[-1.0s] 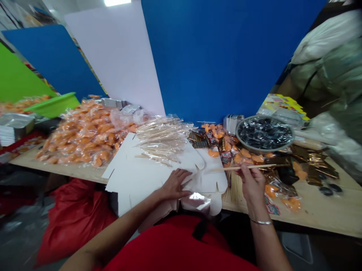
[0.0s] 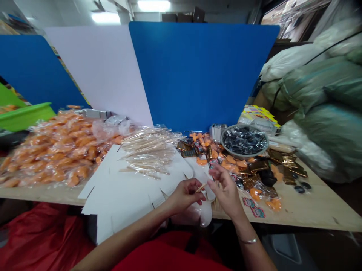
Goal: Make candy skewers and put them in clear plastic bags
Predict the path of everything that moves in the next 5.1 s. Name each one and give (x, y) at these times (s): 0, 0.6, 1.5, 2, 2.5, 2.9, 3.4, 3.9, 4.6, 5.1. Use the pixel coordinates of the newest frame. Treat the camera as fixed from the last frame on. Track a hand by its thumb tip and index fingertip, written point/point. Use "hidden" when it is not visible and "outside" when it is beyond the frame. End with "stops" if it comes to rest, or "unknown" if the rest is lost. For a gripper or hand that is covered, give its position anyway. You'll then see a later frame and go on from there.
small bunch of wooden skewers: (199, 190) (177, 212) (174, 216) (187, 206) (192, 203) (191, 208) (190, 214) (163, 202) (138, 191) (138, 175)
clear plastic bag: (191, 202) (182, 208) (179, 210) (192, 203) (195, 201) (196, 203) (195, 208) (195, 205) (138, 191) (138, 175)
left hand: (208, 197)/(203, 193) (202, 184)/(201, 186) (198, 183)/(200, 184) (198, 188)/(202, 192) (199, 187)/(203, 188) (199, 191)/(203, 195) (206, 197)/(206, 190) (203, 191)/(204, 191) (164, 189)/(165, 193) (161, 169)/(162, 170)
right hand: (211, 182)/(212, 169) (203, 180)/(203, 171) (203, 187)/(197, 183) (200, 185)/(198, 189) (213, 187)/(207, 183) (204, 187)/(202, 192) (211, 186)/(209, 186) (206, 199)/(199, 195) (203, 197)/(202, 202) (183, 205)/(187, 202)

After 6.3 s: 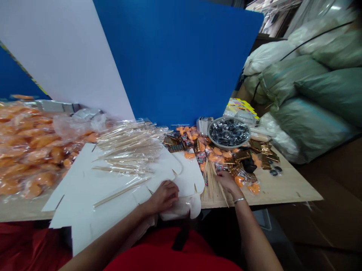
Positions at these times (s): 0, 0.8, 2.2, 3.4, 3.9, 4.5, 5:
small bunch of wooden skewers: (221, 188) (206, 188) (210, 195) (241, 194) (235, 187) (199, 201) (182, 205)
clear plastic bag: (176, 205) (173, 196) (173, 192) (193, 202) (193, 204) (195, 206) (185, 205)
left hand: (179, 198)/(177, 200) (178, 187)/(176, 192) (180, 174)/(178, 179) (198, 191)/(200, 198) (199, 193)/(203, 198) (203, 193)/(202, 204) (192, 185)/(198, 191)
right hand: (215, 175)/(215, 178) (204, 188)/(202, 182) (208, 199)/(209, 205) (241, 192)/(240, 191) (220, 190)/(217, 189) (219, 194)/(212, 177) (211, 204)/(209, 206)

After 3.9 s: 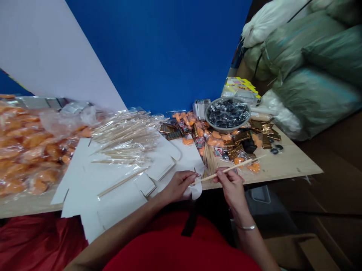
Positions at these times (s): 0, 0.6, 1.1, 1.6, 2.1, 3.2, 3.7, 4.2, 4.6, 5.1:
small bunch of wooden skewers: (232, 168) (194, 185) (177, 190) (175, 188) (158, 194) (159, 184) (150, 185) (161, 180) (156, 191) (159, 193)
clear plastic bag: (191, 187) (191, 189) (180, 190) (178, 187) (161, 192) (162, 185) (149, 189) (159, 181) (154, 190) (167, 178)
single wooden skewer: hidden hidden hidden (211, 165) (212, 165) (182, 171) (159, 172) hidden hidden hidden
left hand: (196, 176)/(200, 181) (199, 176)/(199, 186) (187, 169)/(195, 174) (191, 175)/(188, 172) (175, 177)/(178, 171) (181, 192)/(182, 183) (175, 188)/(178, 177) (173, 159)/(176, 154) (172, 155)/(177, 157) (174, 164)/(178, 171)
right hand: (217, 171)/(215, 171) (214, 176)/(208, 159) (210, 186)/(208, 188) (213, 175)/(211, 176) (210, 160)/(212, 166) (195, 170)/(189, 172) (175, 164)/(175, 143) (172, 151)/(174, 156) (177, 152)/(175, 151) (175, 159)/(174, 164)

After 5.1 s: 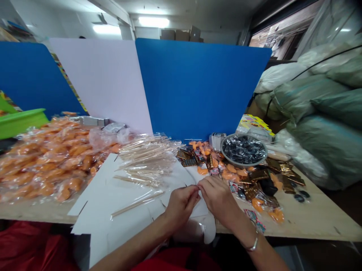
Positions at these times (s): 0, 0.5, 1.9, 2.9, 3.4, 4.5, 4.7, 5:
small bunch of wooden skewers: (189, 221) (188, 224) (142, 181) (141, 204) stops
clear plastic bag: (196, 207) (190, 221) (148, 181) (143, 202) stops
small bunch of wooden skewers: hidden hidden hidden hidden (233, 202) (238, 208) (236, 213) (219, 224)
left hand: (198, 194)/(201, 201) (205, 195)/(206, 195) (157, 184)/(156, 170) (218, 217)/(217, 203) unknown
right hand: (199, 188)/(197, 193) (214, 187)/(212, 185) (194, 224)/(197, 224) (246, 201)/(225, 196) (236, 198)/(234, 200) (233, 194)/(233, 198) (232, 199)/(234, 205) (214, 216)/(216, 220)

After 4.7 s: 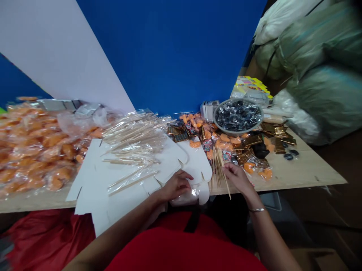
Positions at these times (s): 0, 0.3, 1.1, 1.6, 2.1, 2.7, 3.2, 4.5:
small bunch of wooden skewers: (226, 179) (208, 192) (208, 166) (197, 166) (195, 168) (191, 165) (189, 164) (199, 157)
clear plastic bag: (191, 190) (191, 191) (175, 187) (173, 190) (174, 190) (170, 190) stops
left hand: (192, 190)/(191, 192) (191, 188)/(193, 191) (175, 180)/(174, 184) (173, 182)/(171, 184) (173, 184)/(172, 182) (171, 179)/(171, 184) (167, 173)/(168, 175) (168, 178)/(173, 178)
right hand: (222, 168)/(224, 173) (204, 186)/(206, 188) (197, 172)/(197, 175) (189, 169)/(188, 170) (187, 171)/(187, 171) (183, 170)/(183, 171) (183, 169)/(183, 170) (190, 160)/(189, 159)

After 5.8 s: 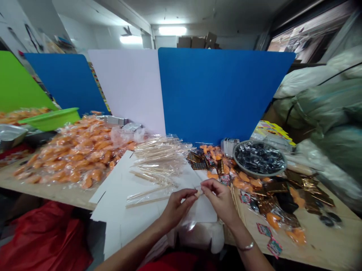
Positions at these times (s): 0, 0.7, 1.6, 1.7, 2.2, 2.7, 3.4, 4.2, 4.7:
small bunch of wooden skewers: (189, 202) (198, 223) (219, 235) (220, 231) (215, 226) (168, 192) (160, 179) stops
clear plastic bag: (191, 213) (196, 221) (221, 230) (219, 227) (214, 223) (168, 192) (160, 178) stops
small bunch of wooden skewers: hidden hidden hidden hidden hidden (238, 207) (238, 207) (236, 211) (272, 206)
left hand: (196, 197)/(199, 194) (205, 186)/(209, 191) (219, 207)/(216, 201) (216, 203)/(212, 204) (211, 202)/(210, 196) (178, 196)/(178, 199) (171, 179)/(172, 177) (169, 183)/(167, 177) (195, 216)/(192, 214)
right hand: (202, 187)/(200, 186) (211, 185)/(204, 182) (218, 194)/(216, 197) (217, 199)/(213, 200) (213, 200)/(210, 193) (237, 201)/(235, 203) (235, 193)/(235, 198) (233, 194)/(236, 200) (259, 207)/(260, 209)

